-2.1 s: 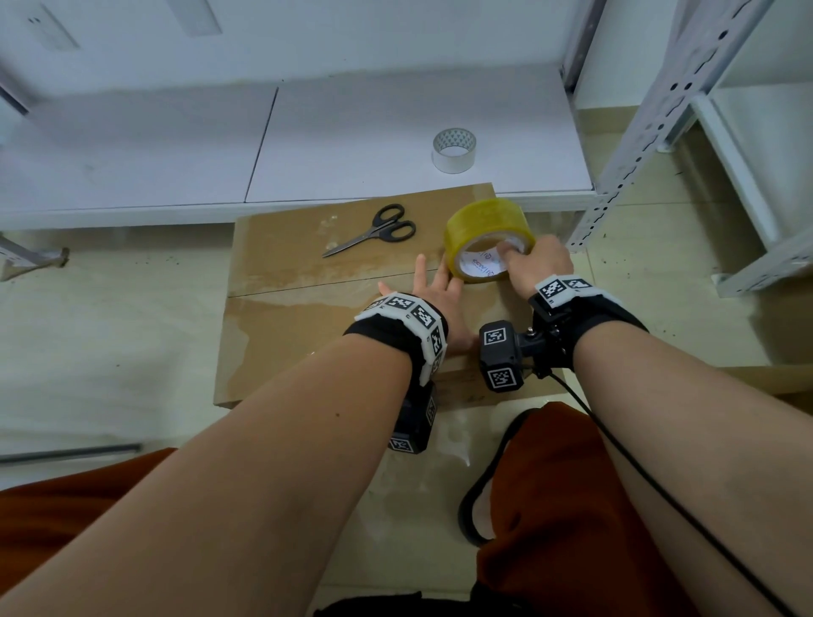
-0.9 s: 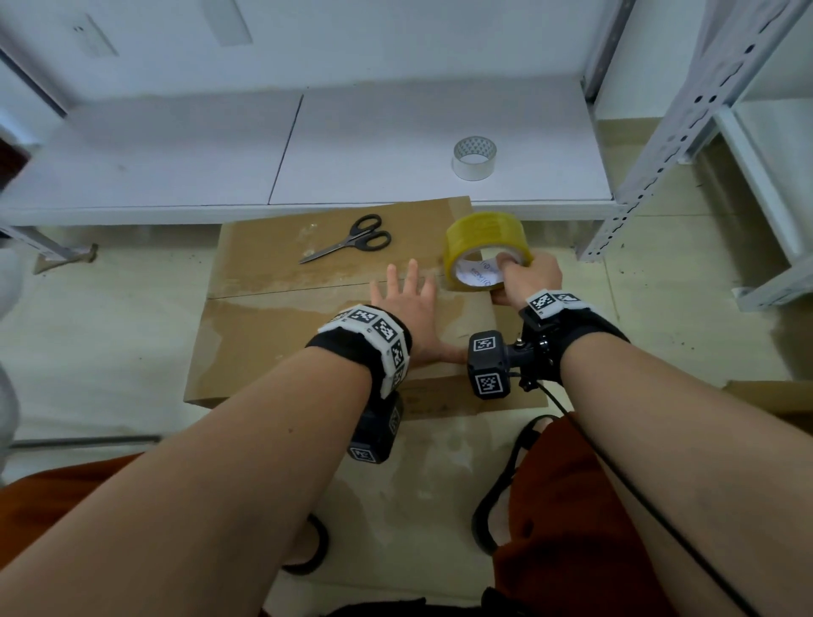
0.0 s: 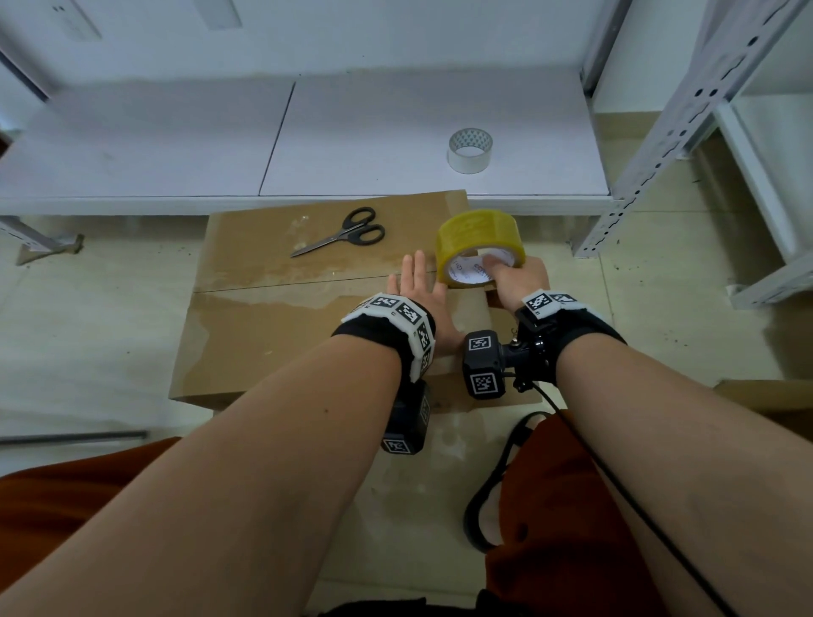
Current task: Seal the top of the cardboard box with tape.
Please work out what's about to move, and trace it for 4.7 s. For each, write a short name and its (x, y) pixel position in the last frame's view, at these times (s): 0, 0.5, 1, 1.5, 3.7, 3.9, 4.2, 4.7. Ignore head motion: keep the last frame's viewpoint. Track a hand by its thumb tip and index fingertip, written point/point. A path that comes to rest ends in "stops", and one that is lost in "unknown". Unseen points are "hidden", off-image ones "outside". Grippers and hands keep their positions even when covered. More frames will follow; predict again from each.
yellow tape roll: (480, 247) (504, 249) (516, 254) (511, 250) hidden (519, 288) stops
black-handled scissors: (343, 234) (343, 234) (343, 234) (343, 234) (343, 234) (343, 234) (374, 244) (428, 263)
left hand: (464, 337)/(440, 283) (473, 339)/(441, 260) (482, 338)/(453, 255) (490, 331)/(464, 263) (468, 262)/(433, 243) (386, 255)/(366, 216) (366, 250)/(364, 234) (423, 267)/(420, 262)
right hand: (481, 258)/(483, 269) (501, 264)/(505, 267) (512, 272)/(519, 281) (494, 260)/(498, 280) unknown

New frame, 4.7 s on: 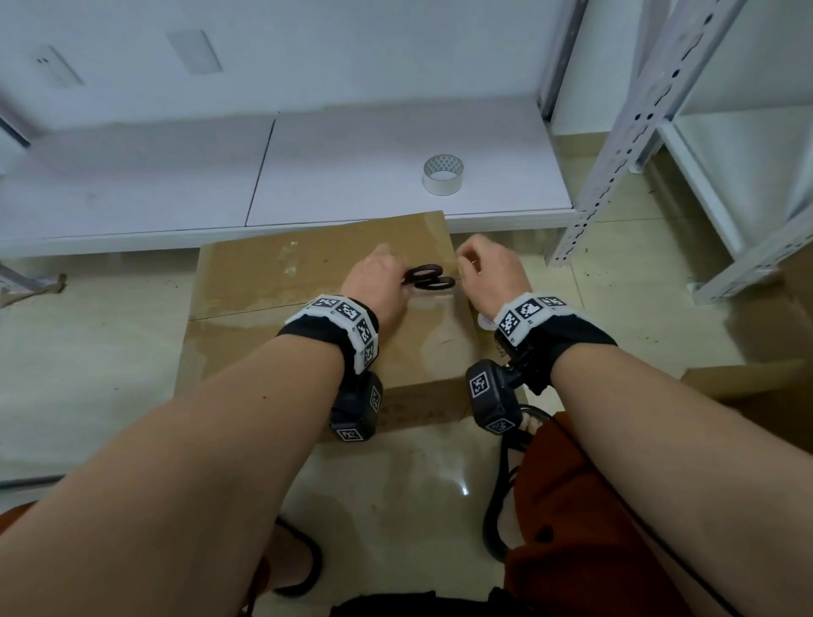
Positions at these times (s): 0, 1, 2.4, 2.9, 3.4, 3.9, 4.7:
yellow tape roll: (497, 299) (497, 299) (506, 291) (510, 286) (527, 277) (505, 204) (334, 243)
black-handled scissors: (412, 279) (502, 340) (486, 323) (487, 324) (499, 328) (505, 303) (370, 315)
left hand: (408, 283)/(404, 278) (457, 377)/(454, 310) (501, 300)/(483, 270) (499, 295)/(483, 266) (516, 286)/(505, 266) (496, 233)/(473, 225) (329, 270)/(324, 274)
right hand: (461, 253)/(459, 257) (490, 323)/(499, 353) (462, 307)/(476, 326) (458, 312)/(475, 333) (474, 315)/(488, 339) (477, 306)/(500, 330) (396, 293)/(406, 292)

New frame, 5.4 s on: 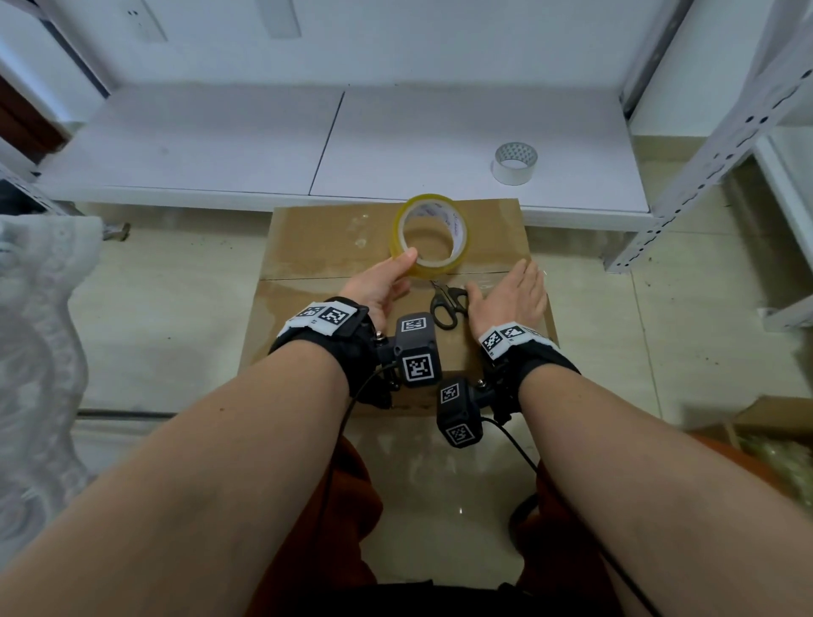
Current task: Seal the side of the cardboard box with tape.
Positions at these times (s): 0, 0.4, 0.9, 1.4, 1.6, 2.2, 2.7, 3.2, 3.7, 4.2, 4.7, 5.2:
yellow tape roll: (431, 234) (430, 240) (429, 244) (434, 250) (434, 253) (380, 267) (367, 264) (362, 265) (360, 261) (414, 295) (405, 297) (390, 299)
left hand: (420, 256)/(417, 261) (418, 256)/(413, 262) (417, 261)/(409, 268) (422, 265)/(415, 271) (424, 265)/(415, 271) (370, 270)/(369, 281) (273, 294)/(268, 302) (275, 286)/(274, 307) (321, 237)/(300, 238) (408, 282)/(406, 252) (416, 291)/(419, 286) (394, 282)/(403, 283)
right hand: (473, 282)/(529, 260) (483, 280)/(536, 249) (497, 288)/(532, 294) (491, 285)/(522, 285) (500, 287)/(531, 307) (366, 290)/(391, 281) (353, 288)/(381, 299) (344, 289)/(365, 292) (349, 262)/(368, 281) (407, 241)/(410, 277) (438, 235)/(416, 247) (394, 263)/(388, 246)

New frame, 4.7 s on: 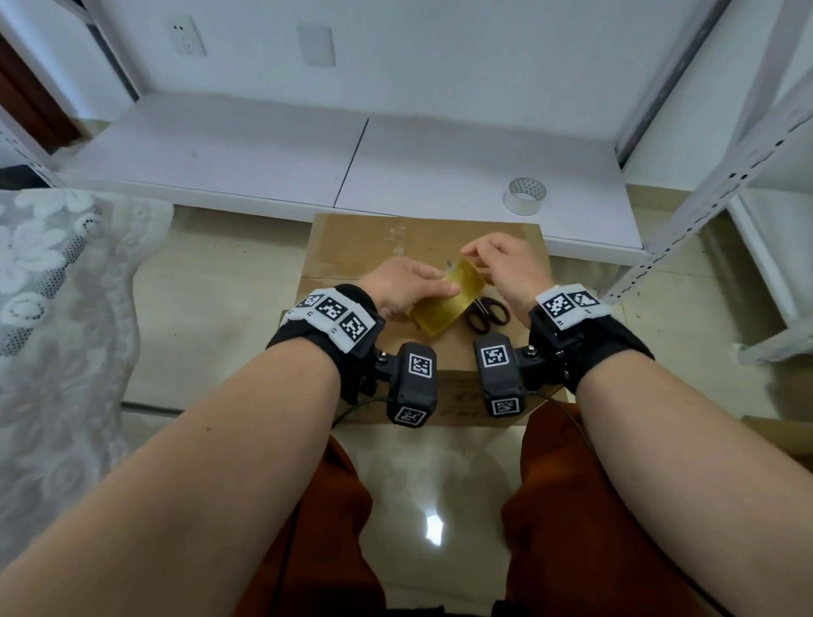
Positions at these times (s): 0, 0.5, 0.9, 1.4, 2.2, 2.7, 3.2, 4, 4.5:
yellow tape roll: (447, 298) (433, 299) (433, 299) (437, 301) (428, 296) (434, 303) stops
left hand: (461, 292)/(461, 289) (439, 284)/(447, 286) (439, 282)/(447, 282) (443, 289)/(451, 288) (435, 284)/(444, 284) (441, 295)/(446, 289) stops
right hand: (481, 245)/(460, 255) (440, 267)/(433, 252) (437, 264)/(437, 254) (447, 265)/(446, 263) (454, 267)/(443, 259) (452, 274)/(454, 277) (448, 270)/(448, 272) (453, 272)/(453, 275) (447, 270)/(449, 264)

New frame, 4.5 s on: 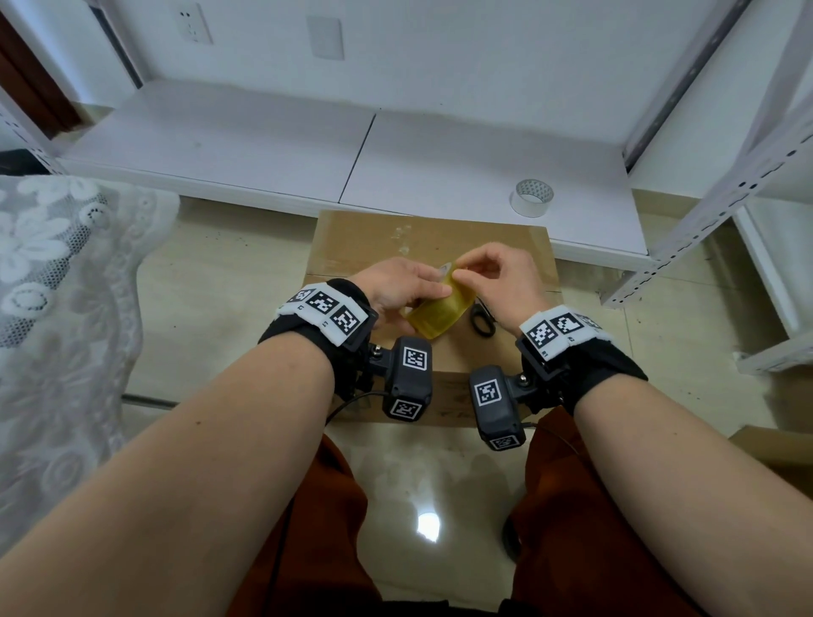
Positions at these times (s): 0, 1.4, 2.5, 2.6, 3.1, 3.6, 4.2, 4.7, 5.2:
yellow tape roll: (441, 305) (456, 311) stops
left hand: (449, 294)/(457, 293) (454, 280)/(458, 288) (469, 282)/(464, 290) (467, 285)/(463, 289) (469, 294)/(459, 289) (475, 296)/(462, 291) (467, 305)/(460, 292) (468, 309)/(461, 293) (464, 319)/(461, 296)
right hand: (456, 271)/(458, 265) (470, 248)/(483, 282) (476, 236)/(488, 280) (475, 237)/(488, 279) (474, 236)/(486, 280) (472, 235)/(482, 281) stops

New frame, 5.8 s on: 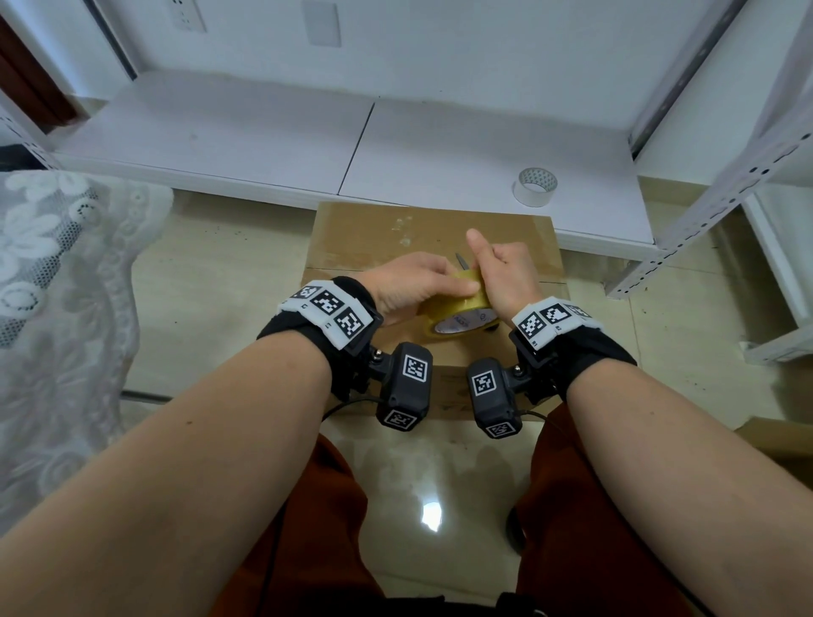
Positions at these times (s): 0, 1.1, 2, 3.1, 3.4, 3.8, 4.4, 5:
yellow tape roll: (460, 303) (453, 290) (432, 303) (433, 306) (435, 306) (431, 308) (431, 306) (427, 300)
left hand: (474, 292)/(464, 291) (457, 295)/(464, 281) (456, 297)/(446, 278) (465, 298)/(448, 280) (467, 302)/(450, 281) (460, 306)/(449, 283) (459, 298)/(449, 283) (449, 290)/(444, 281)
right hand: (468, 232)/(475, 279) (468, 227)/(474, 257) (445, 263)/(446, 257) (454, 267)/(455, 270) (457, 268)/(462, 270) (454, 267)/(453, 273) (448, 263)/(447, 260) (460, 252)/(453, 239)

